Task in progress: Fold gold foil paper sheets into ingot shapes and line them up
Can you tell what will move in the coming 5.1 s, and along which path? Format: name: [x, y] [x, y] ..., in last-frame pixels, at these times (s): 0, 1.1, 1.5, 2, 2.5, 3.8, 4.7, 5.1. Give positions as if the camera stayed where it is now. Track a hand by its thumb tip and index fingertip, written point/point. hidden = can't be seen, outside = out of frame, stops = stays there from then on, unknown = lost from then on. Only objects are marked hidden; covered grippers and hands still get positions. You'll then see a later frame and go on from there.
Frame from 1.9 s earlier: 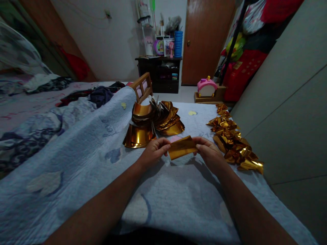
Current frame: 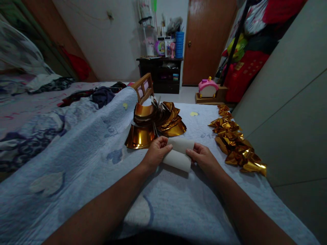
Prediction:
gold foil sheet with white back: [179, 154] [178, 149] [177, 149] [178, 146] [181, 147] stops
left hand: [174, 146]/[169, 144] [171, 150]/[173, 147] [174, 151]/[175, 148] [174, 151]/[178, 150] [179, 151]/[176, 152] [181, 153]/[177, 152] [180, 150]/[172, 142] [180, 149]/[178, 149]
right hand: [184, 150]/[184, 148] [188, 154]/[185, 138] [185, 161]/[182, 157] [186, 150]/[188, 152] [185, 151]/[190, 149] [187, 148]/[187, 151] [188, 147]/[186, 146] [188, 147]/[186, 146]

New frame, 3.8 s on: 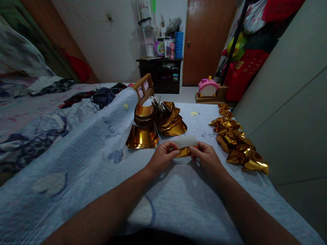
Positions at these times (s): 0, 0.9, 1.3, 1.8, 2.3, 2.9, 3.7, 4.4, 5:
gold foil sheet with white back: [184, 146] [183, 145] [184, 145] [183, 146] [182, 146] [182, 148] [181, 153] stops
left hand: [182, 152]/[178, 151] [181, 149]/[173, 141] [181, 148]/[179, 148] [179, 150]/[176, 153] [176, 147]/[172, 153] [177, 148]/[175, 151] [173, 154]/[176, 147] [173, 154]/[171, 141] [178, 156]/[179, 157]
right hand: [188, 147]/[188, 150] [189, 146]/[187, 146] [189, 146]/[187, 145] [187, 148]/[185, 148] [187, 148]/[187, 151] [189, 149]/[187, 150] [190, 153]/[190, 156] [190, 154]/[189, 153] [188, 153]/[184, 157]

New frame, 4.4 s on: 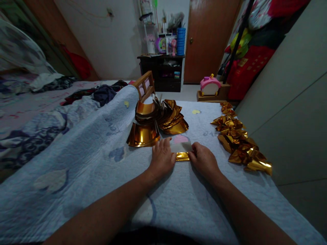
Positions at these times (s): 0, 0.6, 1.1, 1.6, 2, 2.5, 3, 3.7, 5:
left hand: [174, 152]/[172, 139] [179, 155]/[180, 156] [180, 157]/[179, 154] [177, 160]/[178, 155] [175, 159]/[179, 155] [173, 160]/[179, 156] [172, 159]/[178, 157] [170, 160]/[178, 147] [177, 143]/[176, 147]
right hand: [191, 153]/[191, 152] [190, 152]/[185, 156] [183, 155]/[186, 155] [179, 157]/[185, 154] [185, 156]/[186, 145] [195, 157]/[194, 142] [190, 152]/[193, 150] [192, 155]/[192, 154] [187, 153]/[187, 153]

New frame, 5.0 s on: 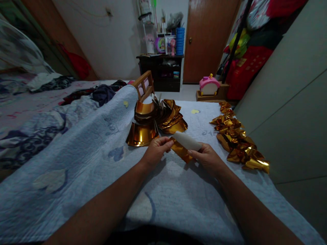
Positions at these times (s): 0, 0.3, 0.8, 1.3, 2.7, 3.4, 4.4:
gold foil sheet with white back: [184, 146] [183, 147] [182, 150] [184, 151] [177, 154] [176, 155] [180, 156]
left hand: [176, 142]/[175, 146] [175, 139]/[174, 147] [175, 141]/[171, 139] [179, 145]/[178, 142] [172, 151]/[179, 143] [171, 150]/[179, 142] [175, 155]/[180, 158]
right hand: [186, 152]/[186, 152] [185, 152]/[183, 151] [186, 153]/[186, 152] [189, 150]/[187, 141] [179, 160]/[178, 162] [179, 162]/[176, 164] [183, 162]/[180, 163]

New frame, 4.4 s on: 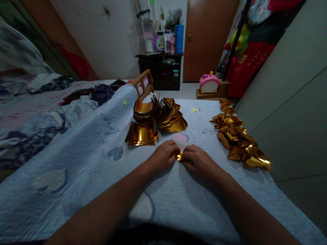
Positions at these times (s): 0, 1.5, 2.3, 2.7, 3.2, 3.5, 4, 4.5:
left hand: [175, 154]/[180, 156] [183, 156]/[179, 160] [181, 156]/[179, 158] [182, 157]/[179, 158] [182, 157]/[179, 157] [182, 157]/[179, 158] [180, 157]/[179, 157] [179, 159]/[181, 147]
right hand: [183, 161]/[180, 162] [185, 155]/[188, 158] [185, 154]/[188, 157] [185, 154]/[188, 157] [185, 154]/[188, 156] [183, 155]/[187, 156] [186, 154]/[187, 150] [191, 153]/[190, 146]

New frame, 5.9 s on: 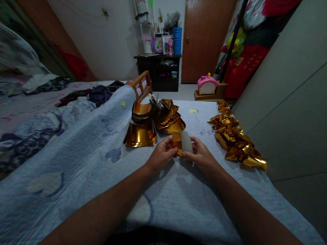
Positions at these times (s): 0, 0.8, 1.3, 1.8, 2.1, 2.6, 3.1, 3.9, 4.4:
gold foil sheet with white back: [181, 144] [177, 142] [183, 145] [182, 150] [183, 151] [184, 159] [183, 157] stops
left hand: [182, 149]/[181, 142] [180, 149]/[178, 145] [176, 157]/[176, 135] [177, 155]/[181, 157] [183, 164]/[185, 163] [183, 167]/[184, 167] [183, 168]/[184, 168] [179, 168]/[177, 168] [179, 167]/[179, 170]
right hand: [181, 153]/[184, 140] [182, 153]/[180, 145] [187, 146]/[188, 142] [186, 150]/[189, 142] [186, 153]/[185, 144] [187, 153]/[187, 153] [189, 160]/[186, 163] [188, 166]/[185, 166] [186, 164]/[183, 166]

